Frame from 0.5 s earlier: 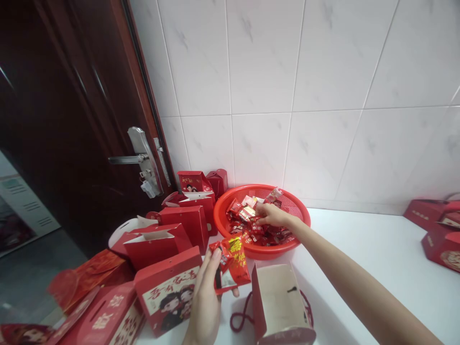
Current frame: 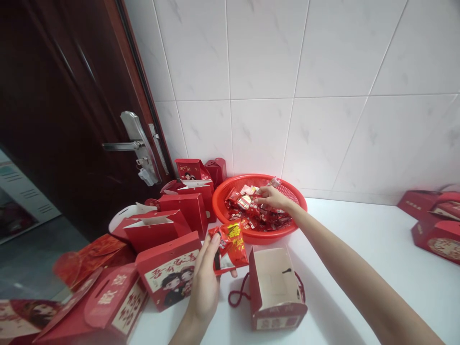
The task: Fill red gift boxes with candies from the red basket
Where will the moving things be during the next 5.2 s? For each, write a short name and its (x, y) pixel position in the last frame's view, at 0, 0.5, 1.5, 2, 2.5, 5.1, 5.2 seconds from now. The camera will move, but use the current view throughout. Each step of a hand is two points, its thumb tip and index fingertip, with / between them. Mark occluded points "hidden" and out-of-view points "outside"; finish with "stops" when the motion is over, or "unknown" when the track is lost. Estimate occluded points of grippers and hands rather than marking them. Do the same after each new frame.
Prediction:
left hand: (218, 235)/(220, 239) (219, 237)/(218, 237) (219, 236)/(224, 235) (218, 236)/(222, 230) (237, 241)/(231, 231) (225, 237)/(224, 239) (225, 237)/(223, 241)
right hand: (252, 201)/(257, 199) (255, 223)/(254, 214) (244, 206)/(248, 201) (229, 238)/(231, 232) (227, 223)/(227, 225) (258, 221)/(254, 220) (258, 222)/(254, 221)

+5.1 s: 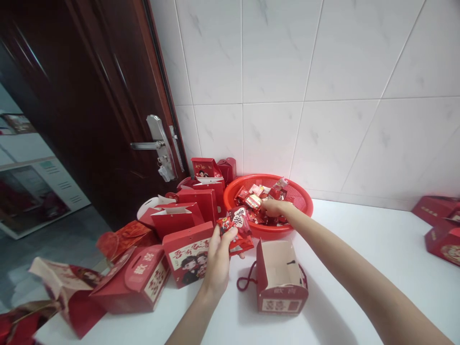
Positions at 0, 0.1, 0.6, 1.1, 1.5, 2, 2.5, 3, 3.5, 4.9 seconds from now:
small red gift box with cord handles: (280, 279) (280, 279) (280, 279) (280, 279) (280, 279) (279, 280) (276, 283) (281, 280) (288, 289) (290, 273)
bunch of red and gold candy packets: (237, 231) (237, 231) (237, 231) (250, 228) (267, 228) (285, 228) (280, 233) (284, 234) (298, 280) (293, 267)
left hand: (237, 226)/(235, 229) (237, 227)/(234, 231) (237, 226)/(235, 228) (251, 234)/(249, 216) (261, 243)/(261, 227) (270, 259)/(265, 234) (258, 255)/(265, 259) (271, 275)/(270, 243) (281, 291)/(268, 244) (286, 286)/(271, 243)
right hand: (265, 217)/(262, 217) (265, 218)/(262, 217) (260, 193)/(259, 197) (254, 227)/(259, 234) (269, 230)/(271, 241) (285, 230)/(284, 240) (277, 237)/(277, 248) (291, 242)/(284, 252) (314, 280)/(311, 300) (306, 277)/(305, 283)

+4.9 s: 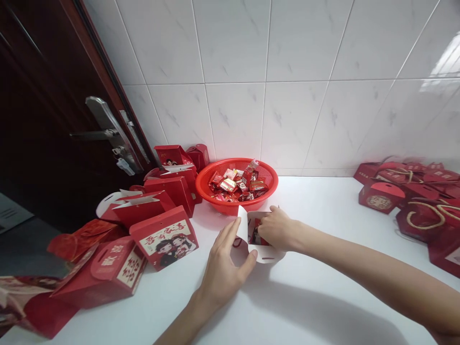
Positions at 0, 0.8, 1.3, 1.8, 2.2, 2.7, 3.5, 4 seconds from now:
small red gift box with cord handles: (259, 239) (266, 236) (266, 235) (260, 242) (259, 245) (259, 245) (269, 262) (266, 255)
left hand: (251, 247)/(239, 217) (257, 248)/(251, 220) (263, 250)/(257, 221) (244, 235)/(240, 216) (244, 236)/(248, 223) (246, 236)/(247, 222) (236, 235)/(239, 216) (242, 245)/(245, 224)
right hand: (269, 238)/(269, 243) (268, 223)/(252, 205) (264, 214)/(256, 202) (261, 221)/(253, 224) (263, 218)/(258, 220) (282, 231)/(272, 218) (261, 232)/(257, 227) (256, 227)/(257, 228)

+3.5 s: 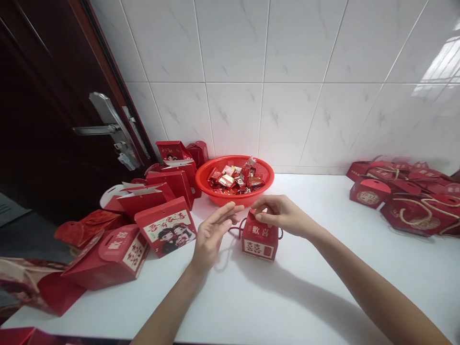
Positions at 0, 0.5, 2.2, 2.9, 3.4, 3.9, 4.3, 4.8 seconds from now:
small red gift box with cord handles: (260, 237) (261, 235) (354, 191) (376, 202) (365, 202) stops
red gift box with cartoon couple: (167, 227) (167, 227) (167, 227) (167, 227) (167, 227) (167, 229) (213, 222) (227, 227)
left hand: (232, 220)/(235, 204) (239, 234)/(241, 215) (233, 224)/(235, 212) (232, 222)/(237, 217) (221, 225)/(229, 225) (212, 228)/(220, 231) (196, 218)/(196, 212) (217, 217)/(225, 214)
right hand: (255, 218)/(252, 215) (251, 214)/(252, 215) (357, 173)/(349, 171) (369, 164)/(372, 166) (222, 197)/(216, 195) (179, 209)/(179, 203) (223, 196)/(222, 196) (237, 215)/(240, 217)

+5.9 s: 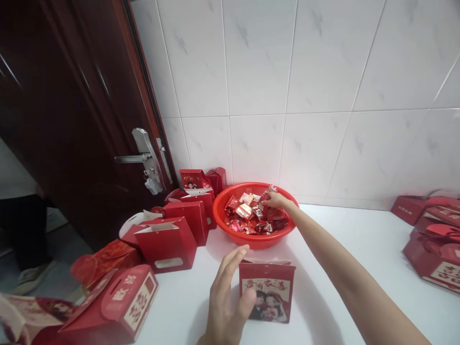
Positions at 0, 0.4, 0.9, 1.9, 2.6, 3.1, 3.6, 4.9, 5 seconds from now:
red candy packet with white label: (267, 198) (258, 204) (256, 204) (249, 226) hidden hidden hidden hidden hidden
bunch of red and white wrapped candies: hidden hidden hidden (234, 224) (239, 224) (238, 230) stops
left hand: (248, 286)/(242, 252) (224, 270)/(229, 247) (237, 226)/(236, 219) (237, 227)/(232, 218) (240, 228)/(236, 220) (239, 225)/(239, 220) stops
right hand: (259, 201)/(264, 200) (263, 200)/(263, 200) (260, 198)/(261, 199) (262, 222)/(257, 221) (249, 211)/(252, 204) (267, 219)/(264, 212) (267, 197)/(264, 196) (249, 210)/(243, 205) (248, 217)/(241, 215)

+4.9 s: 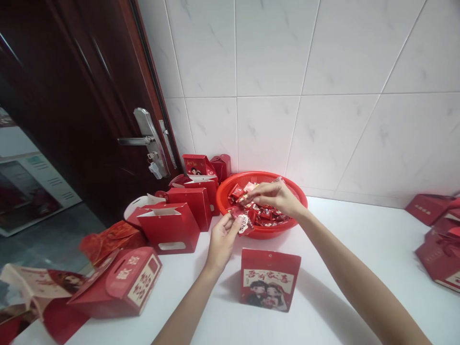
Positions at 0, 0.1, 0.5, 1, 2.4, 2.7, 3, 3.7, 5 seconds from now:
small red and white candy: hidden hidden hidden hidden (259, 197) (259, 185) (260, 193) hidden hidden
right hand: (254, 200)/(247, 195) (252, 208)/(245, 205) (280, 195)/(269, 198) (269, 218)/(262, 214) (254, 202)/(255, 201) (256, 188)/(258, 190) (256, 199)/(265, 199) (280, 228)/(274, 218) (260, 200)/(264, 195)

